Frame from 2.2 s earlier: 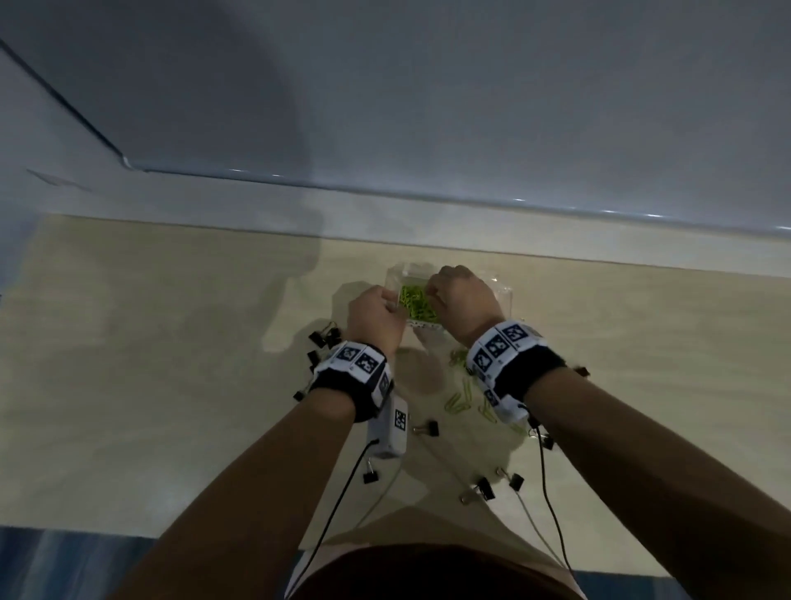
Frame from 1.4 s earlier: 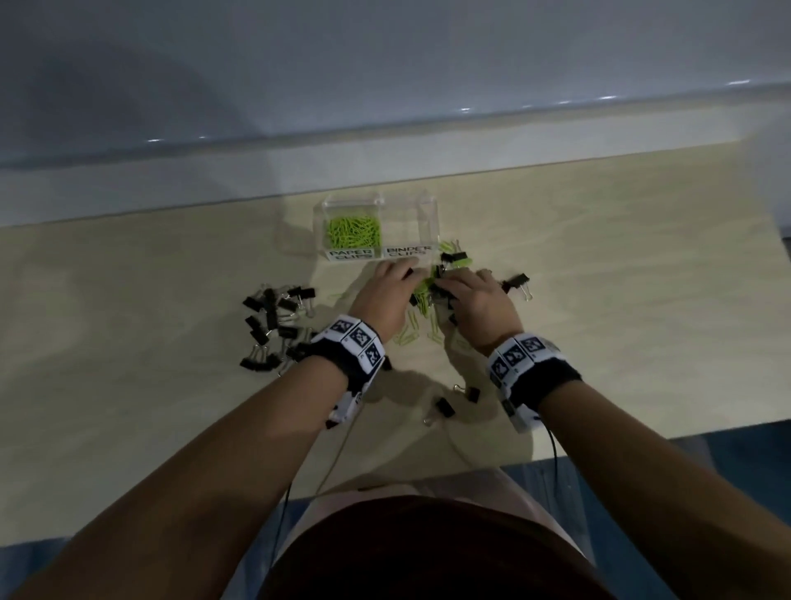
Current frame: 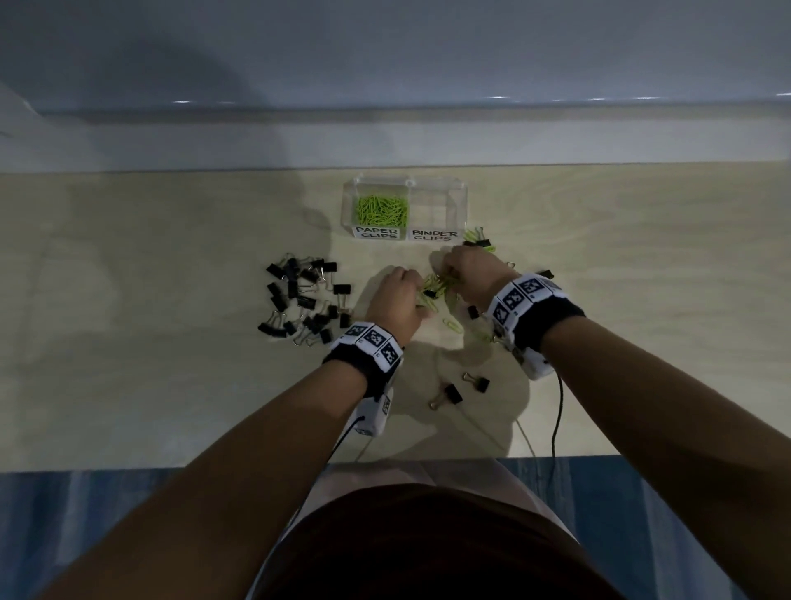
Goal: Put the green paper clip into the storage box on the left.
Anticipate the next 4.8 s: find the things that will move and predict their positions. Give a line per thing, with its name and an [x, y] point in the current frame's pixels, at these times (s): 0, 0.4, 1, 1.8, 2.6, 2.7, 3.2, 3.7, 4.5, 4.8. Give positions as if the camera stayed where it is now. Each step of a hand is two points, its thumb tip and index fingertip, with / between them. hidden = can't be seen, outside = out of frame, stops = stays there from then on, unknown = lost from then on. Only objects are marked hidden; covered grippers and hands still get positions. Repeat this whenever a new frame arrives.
left hand: [430, 311]/[419, 287] [398, 299]/[399, 287] [355, 195]/[353, 196] [443, 299]/[444, 289] [434, 273]/[450, 253] [455, 273]/[476, 246] [442, 269]/[453, 257] [396, 266]/[396, 267] [420, 253]/[422, 235] [454, 238]/[467, 220]
right hand: [459, 282]/[448, 274] [459, 289]/[456, 283] [386, 185]/[377, 180] [475, 325]/[465, 317] [489, 241]/[480, 232] [488, 239]/[480, 234] [527, 259]/[527, 256] [512, 291]/[511, 286] [520, 293]/[517, 290] [533, 284]/[524, 279]

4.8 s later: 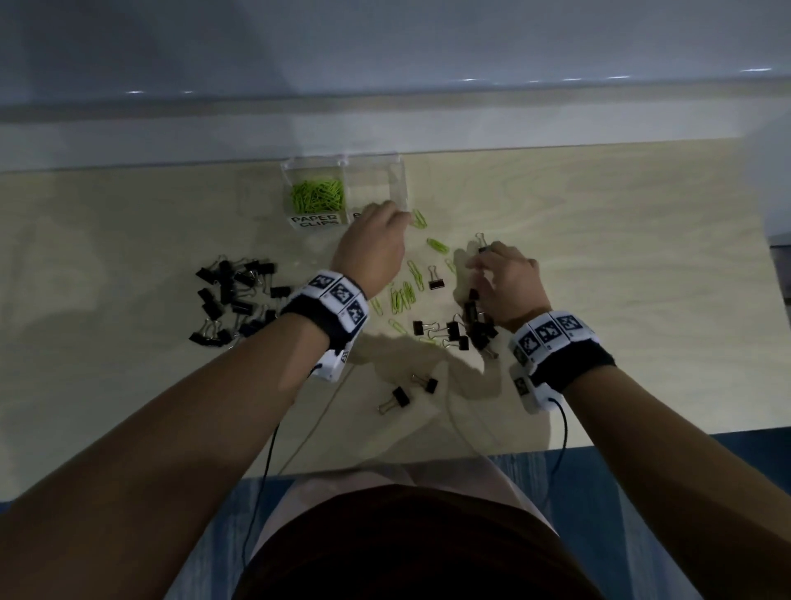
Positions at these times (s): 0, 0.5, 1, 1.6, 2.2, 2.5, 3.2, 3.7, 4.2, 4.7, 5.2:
left hand: [393, 234]/[408, 213] [399, 279]/[413, 254] [413, 304]/[412, 286] [364, 251]/[359, 255] [327, 226]/[330, 213] [323, 273]/[338, 264] [333, 307]/[328, 294] [384, 332]/[374, 289] [372, 312]/[373, 302] [322, 217]/[315, 208] [323, 223]/[320, 199]
right hand: [480, 278]/[471, 273] [453, 273]/[447, 270] [458, 290]/[451, 287] [385, 218]/[381, 216] [405, 260]/[392, 260] [375, 309]/[359, 291] [469, 306]/[455, 301] [409, 322]/[408, 316] [398, 319]/[387, 314] [363, 229]/[362, 221] [387, 221]/[377, 213]

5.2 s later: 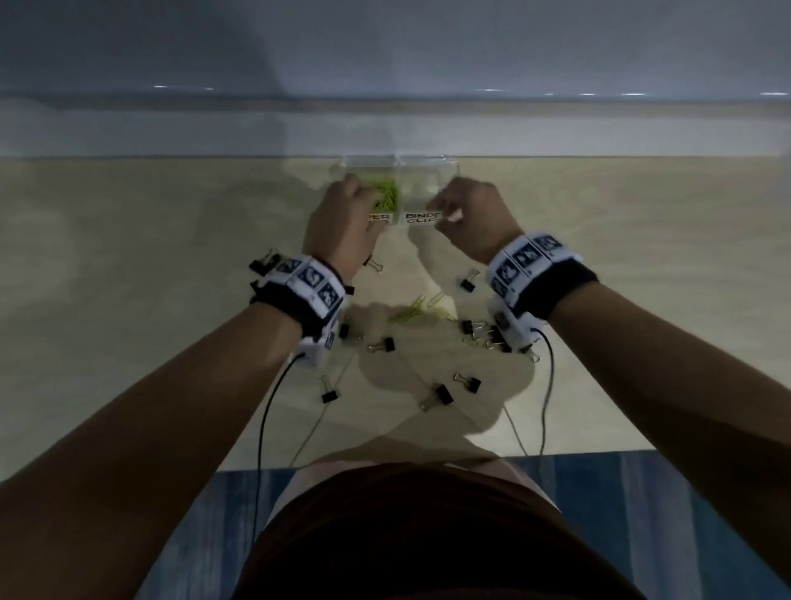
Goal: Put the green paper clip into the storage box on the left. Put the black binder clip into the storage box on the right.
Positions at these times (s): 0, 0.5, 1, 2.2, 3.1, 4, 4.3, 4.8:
left hand: [382, 222]/[380, 198] [481, 307]/[481, 301] [414, 310]/[416, 302] [416, 312]/[406, 305] [376, 206]/[368, 204] [397, 313]/[392, 305] [358, 206]/[357, 215] [450, 271]/[448, 249]
right hand: [444, 223]/[434, 214] [507, 341]/[501, 336] [469, 347]/[471, 346] [447, 318]/[448, 299] [440, 256]/[430, 243] [434, 315]/[433, 292] [411, 225]/[401, 213] [539, 244]/[523, 227]

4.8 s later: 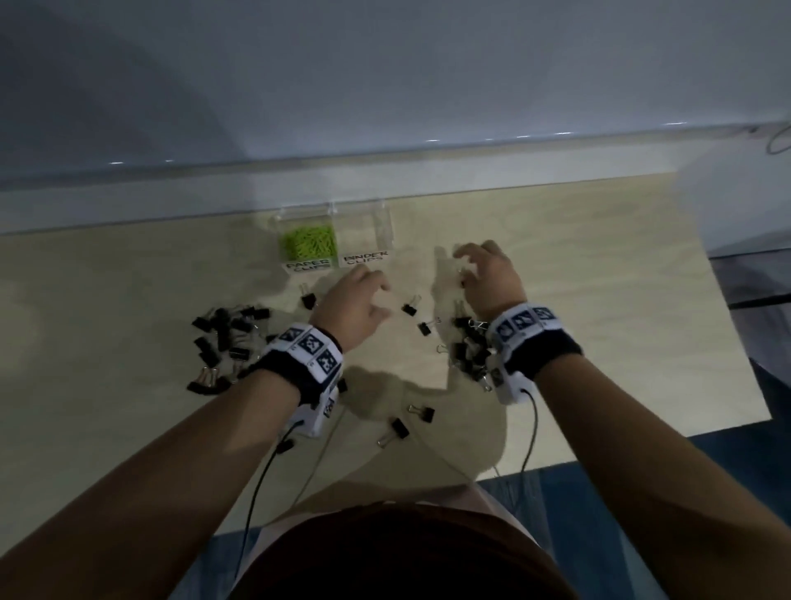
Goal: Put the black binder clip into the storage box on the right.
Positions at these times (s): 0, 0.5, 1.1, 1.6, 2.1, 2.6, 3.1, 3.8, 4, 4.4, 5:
black binder clip: [467, 282] [467, 282] [467, 282] [467, 282] [467, 282] [479, 286] [490, 291] [520, 349] [513, 353] [459, 291] hidden
bunch of black binder clips: hidden [470, 315] [425, 327] [411, 328] [408, 303] [387, 272] [366, 240] [366, 240] [366, 240] [366, 240] hidden
left hand: [389, 308]/[386, 287] [449, 346]/[445, 310] [369, 346]/[374, 341] [395, 340]/[395, 333] [368, 343]/[370, 335] [361, 232]/[365, 229] [421, 302]/[422, 283] [438, 386]/[435, 362] [441, 382]/[438, 362] [396, 338]/[391, 330] [395, 357]/[392, 334]
right hand: [471, 273]/[454, 258] [479, 326]/[466, 299] [435, 340]/[423, 318] [411, 344]/[411, 336] [407, 309]/[404, 302] [461, 266]/[446, 259] [489, 297]/[480, 291] [516, 352]/[506, 344] [501, 357]/[504, 352] [448, 303]/[447, 296] [466, 323]/[455, 320]

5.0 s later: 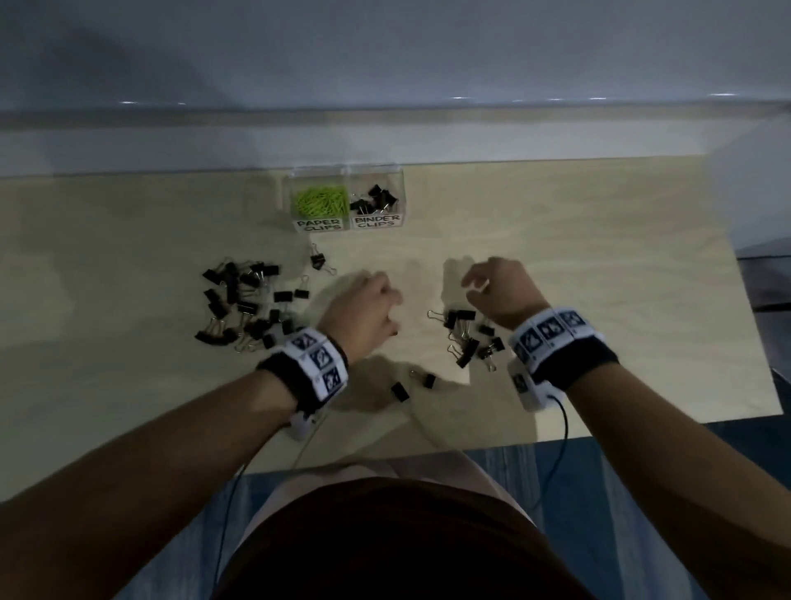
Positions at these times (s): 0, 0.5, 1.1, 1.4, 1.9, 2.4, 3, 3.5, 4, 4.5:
bunch of black binder clips: [465, 334] [471, 333] [468, 356] [465, 352] [465, 354] [391, 213] hidden hidden hidden hidden
left hand: [399, 320]/[398, 298] [400, 336]/[405, 333] [451, 336]/[449, 317] [443, 329]/[439, 325] [413, 320]/[407, 311] [361, 241]/[358, 244] [369, 282]/[368, 272] [350, 322]/[357, 315] [346, 361]/[351, 341] [354, 313]/[358, 297]
right hand: [474, 291]/[463, 289] [468, 317]/[474, 314] [471, 369]/[460, 343] [463, 360]/[462, 350] [458, 366]/[456, 352] [395, 218]/[392, 208] [501, 320]/[486, 314] [497, 332]/[498, 329] [492, 356]/[486, 353] [481, 327]/[493, 334]

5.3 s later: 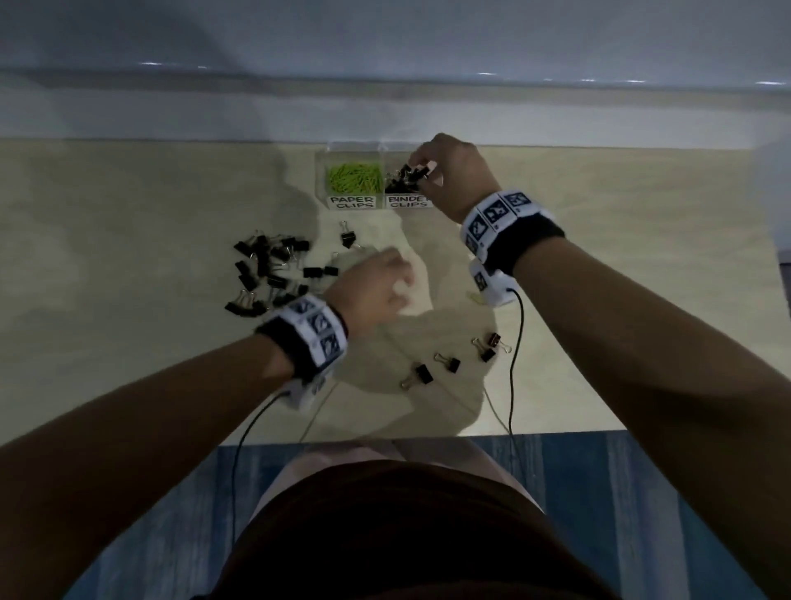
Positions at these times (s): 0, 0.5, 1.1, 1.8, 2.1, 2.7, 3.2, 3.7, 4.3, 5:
black binder clip: [347, 238] [347, 238] [347, 238] [347, 238] [348, 239] [348, 241] [369, 258] [424, 198] hidden hidden
black binder clip: [487, 354] [487, 354] [491, 350] [463, 280] [428, 168] hidden hidden hidden hidden hidden
bunch of black binder clips: hidden hidden hidden hidden hidden [259, 249] [270, 257] [322, 198] hidden hidden
left hand: [409, 297]/[406, 284] [435, 370]/[439, 358] [431, 364]/[432, 354] [413, 299]/[414, 297] [409, 169]/[412, 161] [272, 267]/[265, 231] [280, 264]/[276, 259] [338, 191]/[330, 187] [385, 177]/[383, 166] [245, 323]/[246, 314]
right hand: [427, 179]/[414, 169] [517, 351]/[499, 342] [490, 350]/[491, 351] [460, 284]/[453, 282] [425, 172]/[424, 161] [344, 247]/[341, 230] [365, 262]/[364, 257] [417, 203]/[413, 191] [430, 203]/[417, 192] [345, 324]/[340, 319]

